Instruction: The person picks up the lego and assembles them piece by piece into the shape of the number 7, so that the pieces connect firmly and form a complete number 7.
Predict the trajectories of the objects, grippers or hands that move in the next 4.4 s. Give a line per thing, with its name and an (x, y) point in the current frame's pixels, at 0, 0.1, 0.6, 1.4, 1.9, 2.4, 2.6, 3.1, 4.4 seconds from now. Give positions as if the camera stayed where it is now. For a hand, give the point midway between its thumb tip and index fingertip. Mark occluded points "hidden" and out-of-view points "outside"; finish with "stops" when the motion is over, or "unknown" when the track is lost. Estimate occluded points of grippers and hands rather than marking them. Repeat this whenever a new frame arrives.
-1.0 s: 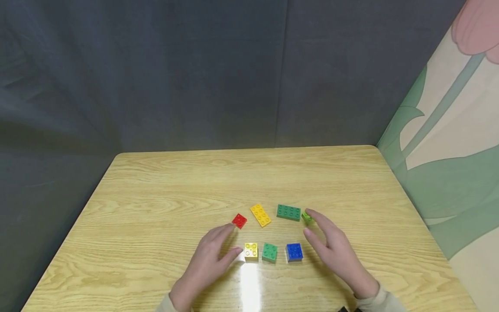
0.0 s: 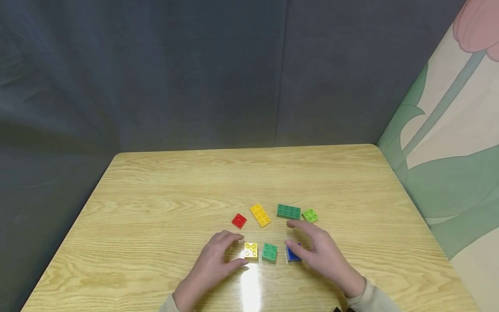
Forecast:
right hand: (293, 232) (291, 234) (283, 238) (277, 246) (276, 249) (275, 254) (275, 255) (276, 254) (277, 245)

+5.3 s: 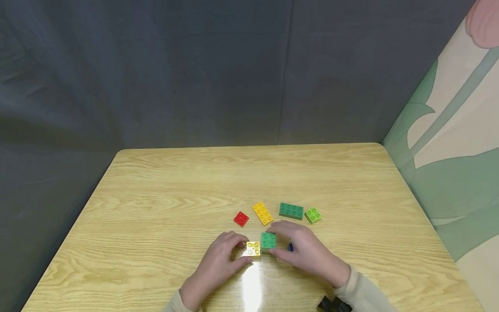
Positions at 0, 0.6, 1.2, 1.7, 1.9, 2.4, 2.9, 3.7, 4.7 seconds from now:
green square lego brick: (268, 241) (261, 242) (256, 243) stops
right hand: (273, 241) (264, 244) (260, 246) (258, 247) stops

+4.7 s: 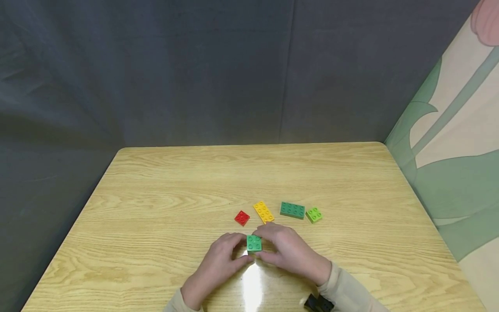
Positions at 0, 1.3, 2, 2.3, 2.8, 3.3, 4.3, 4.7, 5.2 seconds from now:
right hand: (258, 248) (258, 247) (257, 248) (257, 248) (256, 248) (255, 249) (261, 245) (267, 244) (277, 241)

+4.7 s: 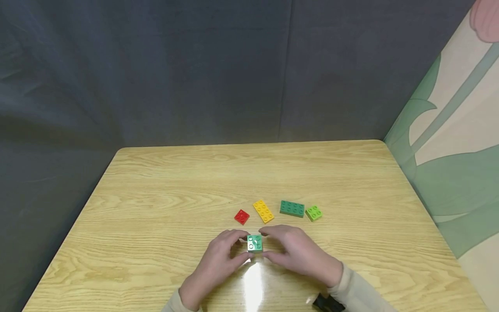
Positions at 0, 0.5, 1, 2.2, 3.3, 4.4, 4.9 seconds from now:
right hand: (267, 243) (277, 240) (284, 239) (299, 247) (300, 250) (297, 243) (293, 239)

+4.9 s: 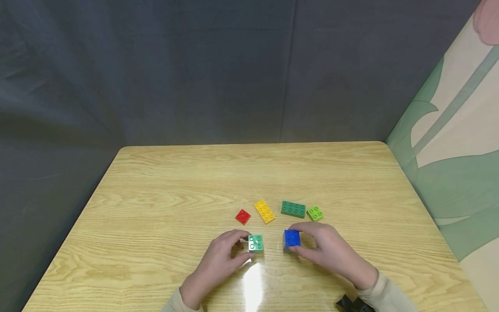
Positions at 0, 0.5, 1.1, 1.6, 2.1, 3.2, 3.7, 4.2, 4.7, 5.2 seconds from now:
blue square lego brick: (292, 239) (285, 237) (278, 235) (271, 234) (266, 234) (257, 236) stops
right hand: (294, 240) (287, 237) (279, 236) (273, 236) (267, 236) (258, 240) stops

